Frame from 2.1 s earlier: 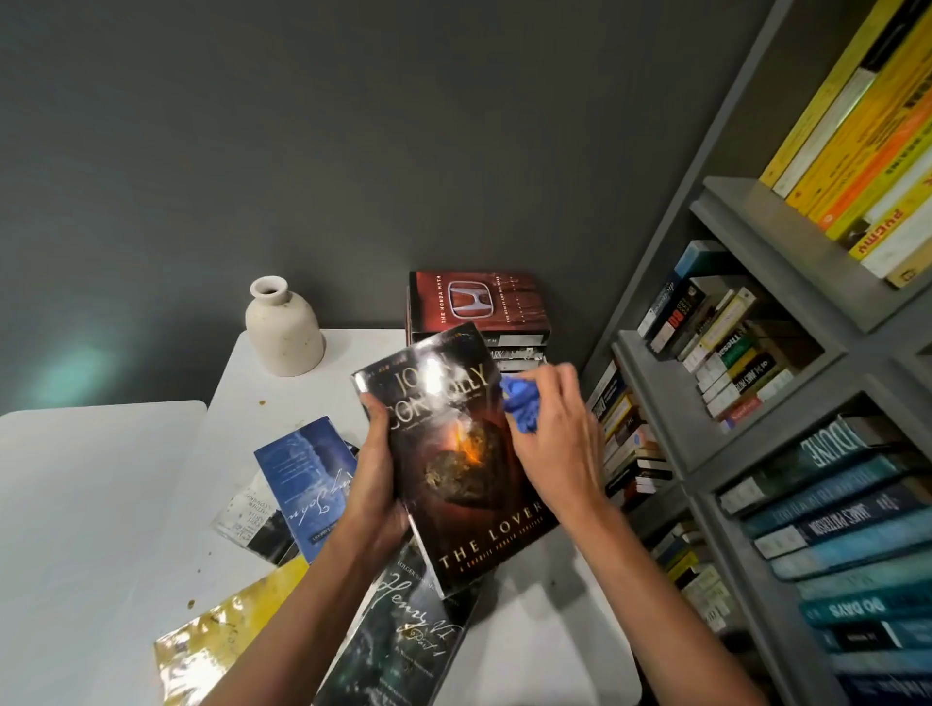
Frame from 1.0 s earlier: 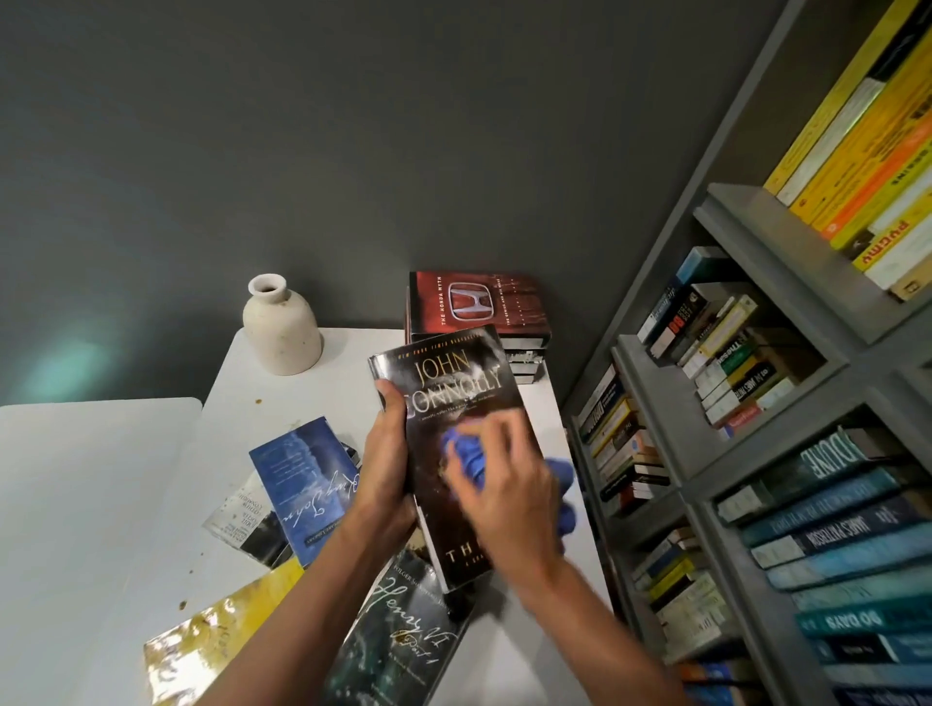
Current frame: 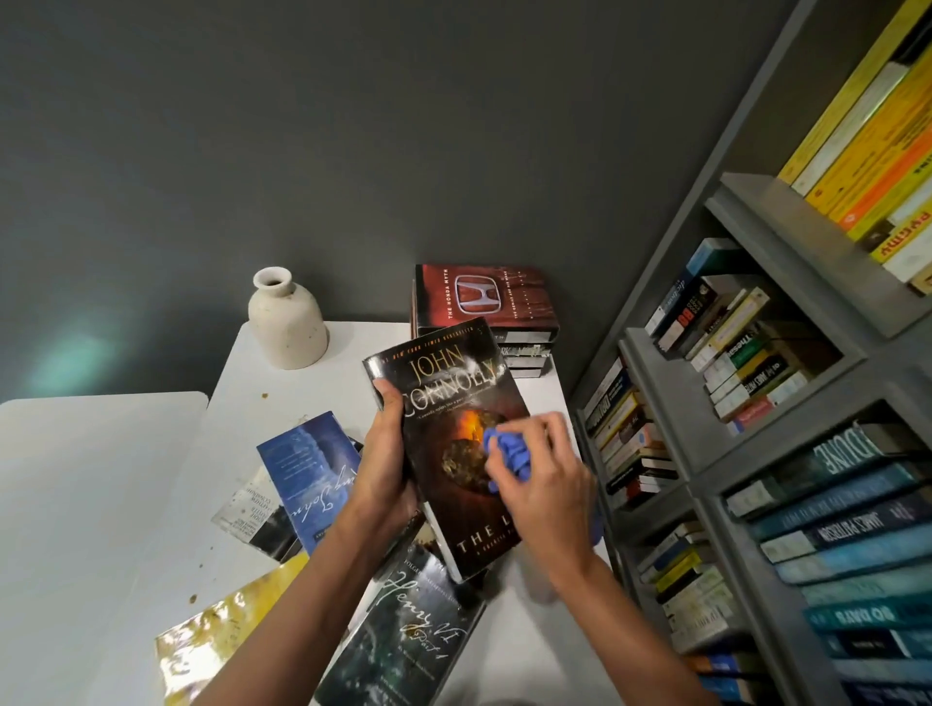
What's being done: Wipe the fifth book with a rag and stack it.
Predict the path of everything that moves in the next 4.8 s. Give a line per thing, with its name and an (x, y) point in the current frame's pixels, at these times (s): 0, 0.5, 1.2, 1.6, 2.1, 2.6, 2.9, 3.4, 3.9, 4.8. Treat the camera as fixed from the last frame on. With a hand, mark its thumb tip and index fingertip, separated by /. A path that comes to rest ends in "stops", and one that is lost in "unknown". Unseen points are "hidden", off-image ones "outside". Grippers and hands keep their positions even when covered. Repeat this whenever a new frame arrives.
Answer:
John Connolly paperback The Lovers: (460, 444) (475, 438) (483, 454) (480, 452) (471, 451) (481, 460) (493, 465) (488, 464) (481, 473) (444, 400)
blue rag: (508, 456) (459, 493) (468, 429) (475, 421) (475, 452) (504, 439) (536, 364) (470, 384) (498, 363) (519, 531)
left hand: (394, 373)/(451, 382) (402, 375)/(467, 386) (409, 376)/(480, 400) (407, 373)/(478, 389) (397, 374)/(467, 390) (407, 375)/(467, 389) (418, 375)/(480, 384) (424, 372)/(472, 376) (417, 381)/(466, 389) (362, 365)/(416, 355)
right hand: (488, 440)/(501, 433) (439, 472)/(446, 458) (451, 412)/(463, 400) (461, 403)/(472, 391) (458, 446)/(464, 432) (488, 423)/(498, 414) (525, 347)/(534, 344) (458, 373)/(468, 362) (487, 341)/(497, 339) (494, 444)/(502, 466)

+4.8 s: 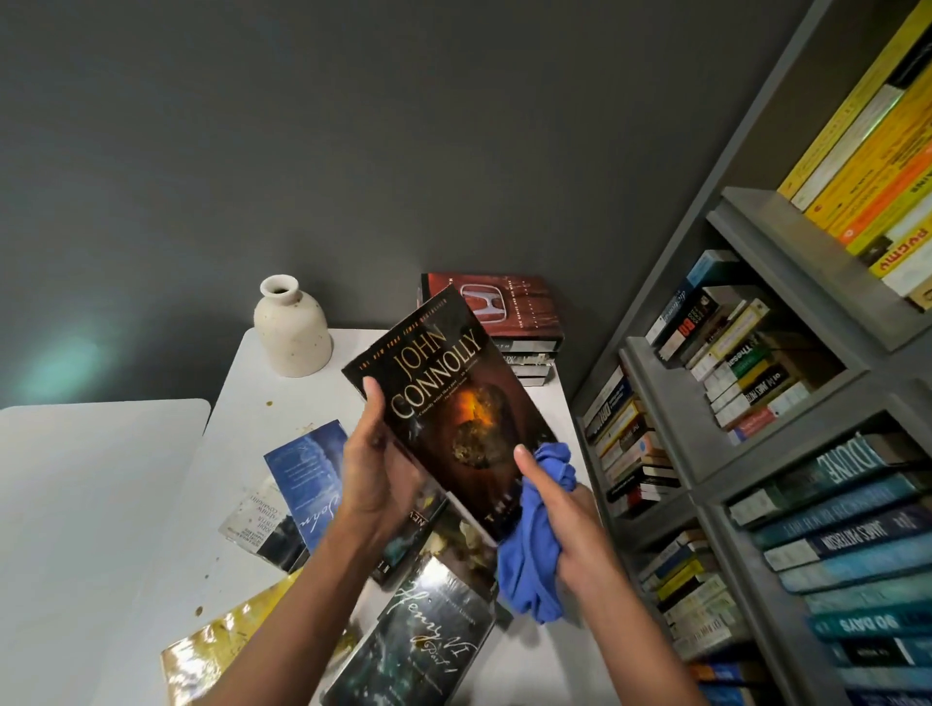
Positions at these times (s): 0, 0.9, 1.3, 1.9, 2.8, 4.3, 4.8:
John Connolly paperback The Lovers: (459, 410) (460, 393) (468, 382) (467, 388) (457, 413) (455, 440) (464, 424)
blue rag: (533, 542) (499, 429) (484, 429) (504, 420) (566, 421) (540, 446) (467, 448)
left hand: (381, 376)/(432, 366) (387, 383)/(410, 383) (392, 377)/(426, 385) (387, 383)/(422, 384) (369, 385)/(419, 426) (365, 385)/(384, 409) (374, 379)/(388, 410)
right hand: (508, 454)/(514, 476) (496, 411)/(504, 418) (472, 414)/(475, 409) (488, 404)/(493, 399) (543, 411)/(537, 374) (542, 442)/(550, 425) (459, 456)/(475, 427)

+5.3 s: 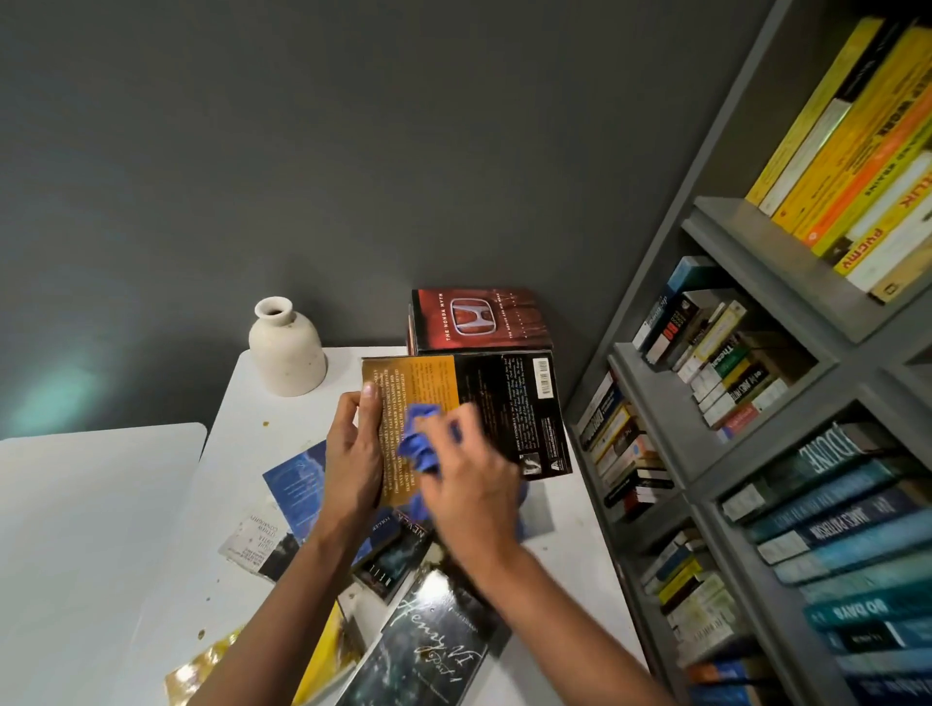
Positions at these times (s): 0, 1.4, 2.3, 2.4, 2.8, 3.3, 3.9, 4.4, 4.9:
John Connolly paperback The Lovers: (465, 424) (472, 431) (455, 423) (452, 418) (480, 427) (502, 384) (497, 308) (486, 306) (490, 309)
blue rag: (421, 448) (452, 405) (482, 512) (528, 488) (591, 469) (580, 469) (583, 396) (558, 368) (571, 372)
left hand: (370, 388)/(386, 414) (382, 393)/(404, 410) (376, 398)/(403, 393) (376, 390)/(395, 386) (446, 434)/(451, 404) (445, 423)/(420, 385) (438, 338)/(432, 322) (438, 331)/(432, 330) (442, 348)/(437, 313)
right hand: (418, 464)/(425, 430) (440, 407)/(460, 381) (467, 498)/(477, 493) (517, 436)/(529, 468) (568, 377)/(529, 419) (579, 397)/(551, 419) (561, 329)/(574, 365) (542, 317)/(548, 344) (558, 348)/(558, 332)

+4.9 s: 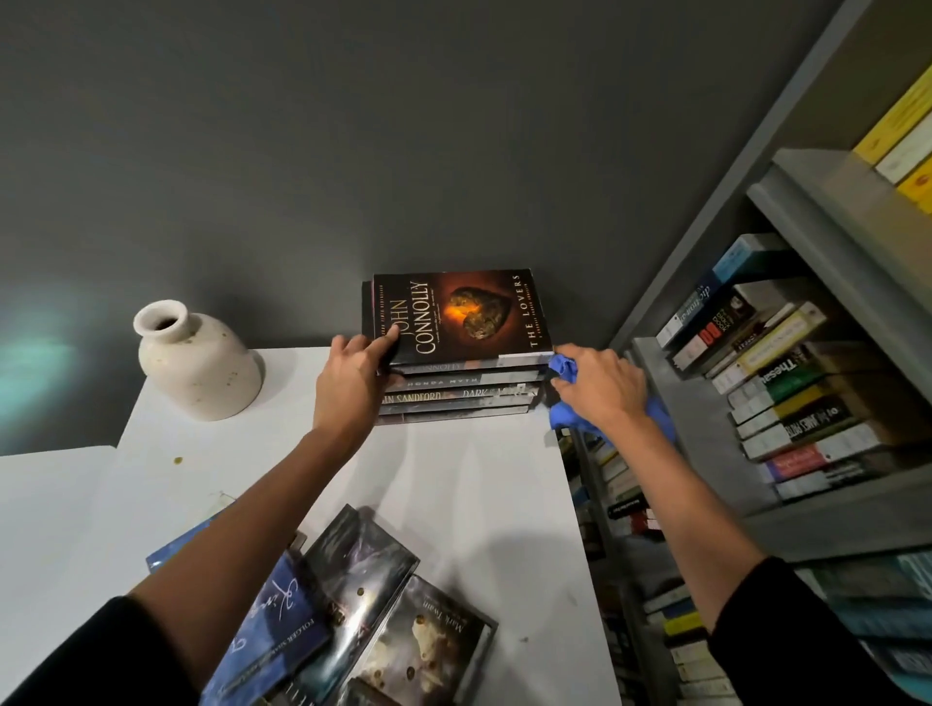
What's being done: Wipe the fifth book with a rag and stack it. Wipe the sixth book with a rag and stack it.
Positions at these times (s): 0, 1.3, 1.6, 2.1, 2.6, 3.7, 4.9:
blue rag: (572, 402) (553, 526) (521, 697) outside outside outside (422, 703)
dark green Henry VI paperback: (368, 696) (368, 696) (368, 696) outside outside (384, 576) (380, 562)
left hand: (396, 372)/(389, 322) (310, 524)/(312, 482) outside outside outside outside/(304, 689) (225, 621)/(278, 584)
right hand: (556, 369)/(559, 344) (505, 488)/(539, 487) (450, 658)/(486, 652) outside outside outside (395, 694)/(416, 691)

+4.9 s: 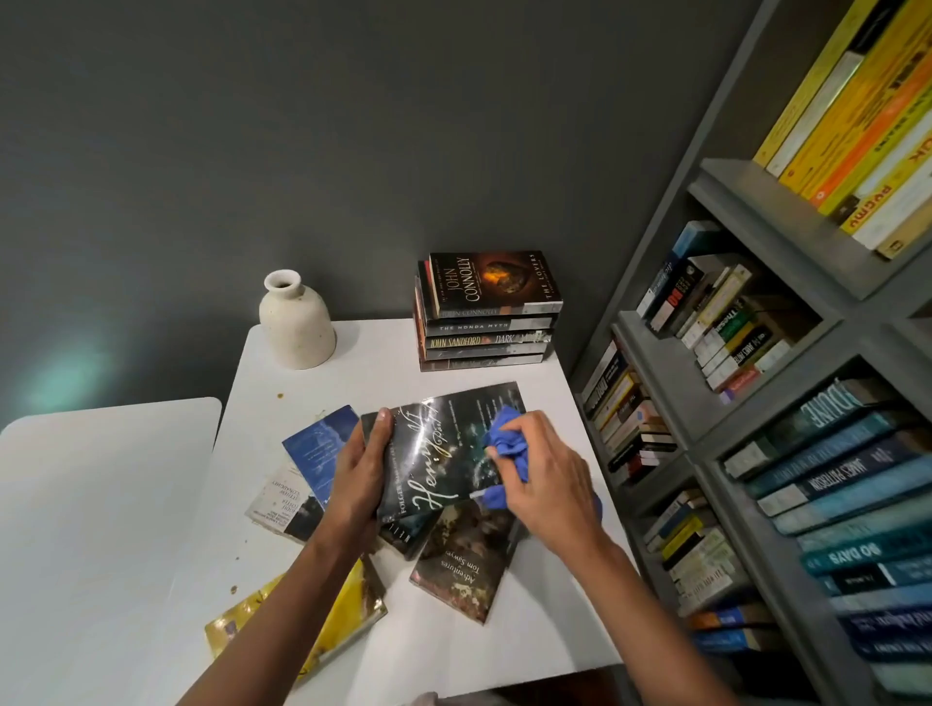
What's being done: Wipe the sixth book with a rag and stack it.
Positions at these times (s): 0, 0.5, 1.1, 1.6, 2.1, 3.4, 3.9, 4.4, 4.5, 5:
blue rag: (510, 450) (521, 464) (507, 421) (452, 431) (494, 469) (477, 415) (496, 407) (421, 470) (432, 432) (402, 483)
dark green Henry VI paperback: (446, 450) (428, 425) (436, 418) (450, 421) (439, 439) (446, 425) (438, 431) (453, 419) (449, 416) (456, 432)
left hand: (389, 412)/(404, 414) (365, 397)/(384, 392) (373, 384)/(394, 388) (387, 388)/(407, 392) (381, 399)/(403, 402) (372, 369)/(391, 379) (374, 389)/(391, 396) (362, 379)/(421, 391) (364, 376)/(425, 380) (376, 393)/(405, 426)
right hand: (493, 449)/(506, 441) (511, 410)/(527, 407) (498, 428)/(497, 393) (434, 444)/(440, 404) (471, 427)/(470, 390) (455, 414)/(460, 370) (486, 387)/(496, 360) (401, 453)/(393, 403) (410, 414)/(411, 363) (371, 466)/(351, 425)

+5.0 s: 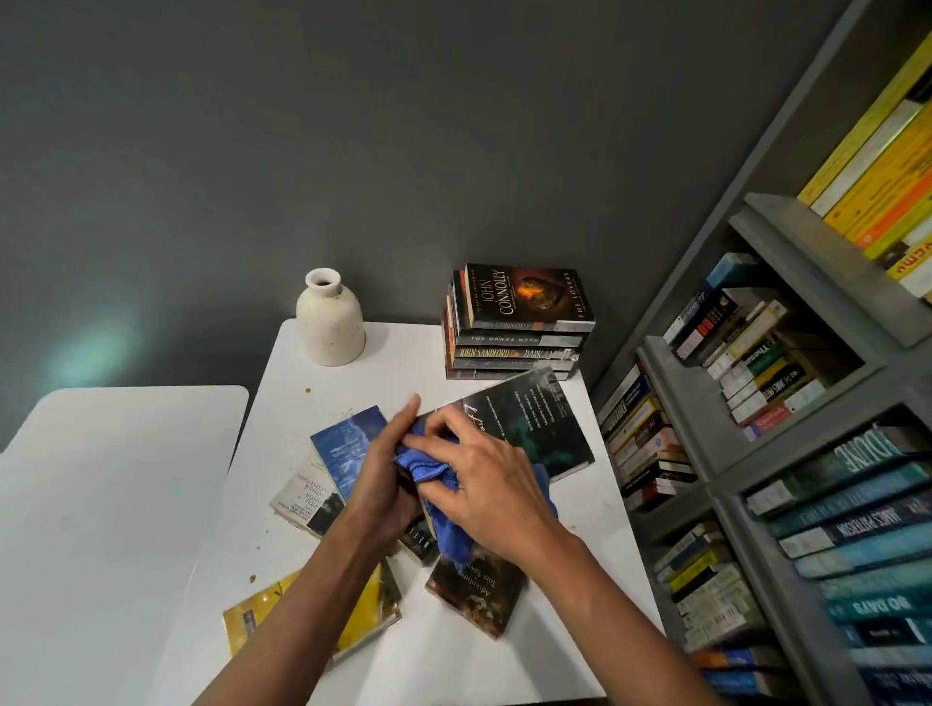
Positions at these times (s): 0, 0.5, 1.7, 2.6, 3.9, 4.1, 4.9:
blue rag: (441, 489) (477, 512) (513, 507) (538, 432) (572, 403) (590, 415) (485, 403)
dark green Henry VI paperback: (498, 444) (491, 474) (463, 408) (473, 431) (462, 435) (454, 426) (489, 431)
left hand: (420, 398)/(450, 433) (459, 445)/(464, 448) (425, 410)/(443, 407) (425, 447)/(447, 429) (383, 380)/(420, 405) (377, 368)/(415, 392) (406, 382)/(452, 397)
right hand: (413, 470)/(395, 428) (446, 494)/(426, 470) (475, 498)/(467, 472) (529, 389)/(527, 382) (557, 321)/(568, 363) (576, 341)/(582, 366) (464, 422)/(461, 380)

